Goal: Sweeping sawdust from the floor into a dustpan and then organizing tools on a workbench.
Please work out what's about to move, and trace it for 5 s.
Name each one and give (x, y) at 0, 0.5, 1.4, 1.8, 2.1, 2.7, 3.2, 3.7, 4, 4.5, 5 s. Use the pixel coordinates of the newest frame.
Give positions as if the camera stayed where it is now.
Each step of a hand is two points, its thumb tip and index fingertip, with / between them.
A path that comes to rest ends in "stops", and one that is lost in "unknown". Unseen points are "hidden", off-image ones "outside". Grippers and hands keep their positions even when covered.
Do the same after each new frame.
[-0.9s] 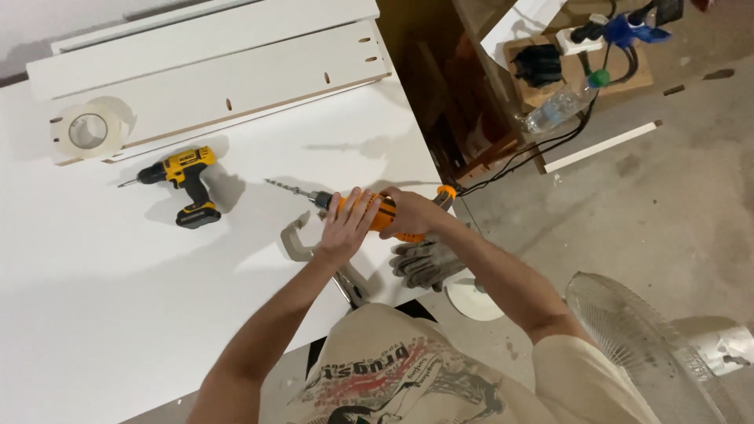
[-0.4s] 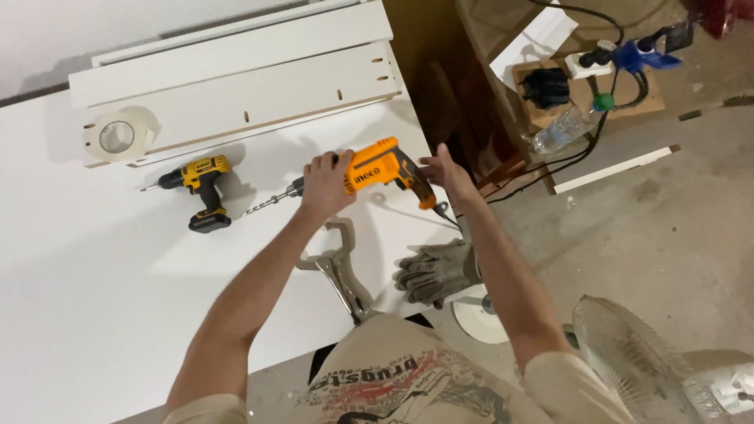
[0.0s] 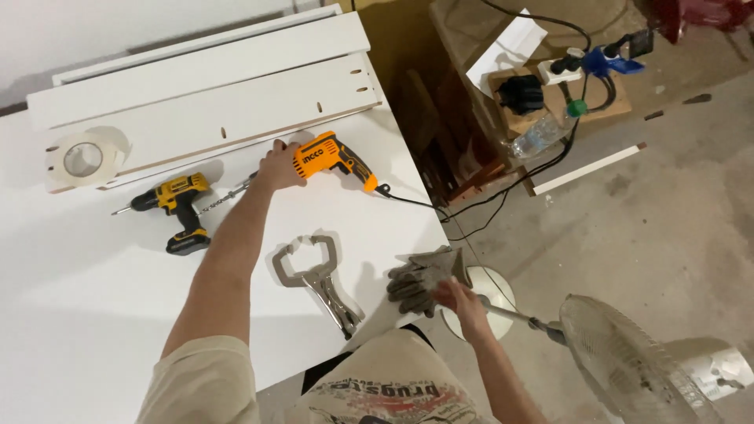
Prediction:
orange corded drill: (316, 155) (309, 152) (299, 149) stops
black power cord with plug: (571, 62) (571, 62) (584, 52) (576, 53) (576, 54) (614, 21) (461, 162) (234, 209) (200, 192) (208, 167) (221, 185)
left hand: (305, 182)/(298, 146) (296, 178)/(292, 139) (347, 255)/(339, 237) (371, 262)/(361, 249) (366, 263)/(360, 250) (370, 261)/(364, 248) (492, 182)/(494, 186) (278, 167)/(292, 171) (222, 177)/(229, 182) (215, 156)/(217, 163) (329, 279)/(301, 274)
right hand: (450, 275)/(437, 281) (431, 306)/(423, 306) (561, 64)/(567, 45) (560, 63)/(550, 35) (564, 61)/(557, 47) (605, 31)/(610, 18) (462, 159)/(464, 144) (419, 199)/(414, 187) (407, 153)/(408, 147) (398, 156)/(392, 132) (435, 279)/(418, 250)

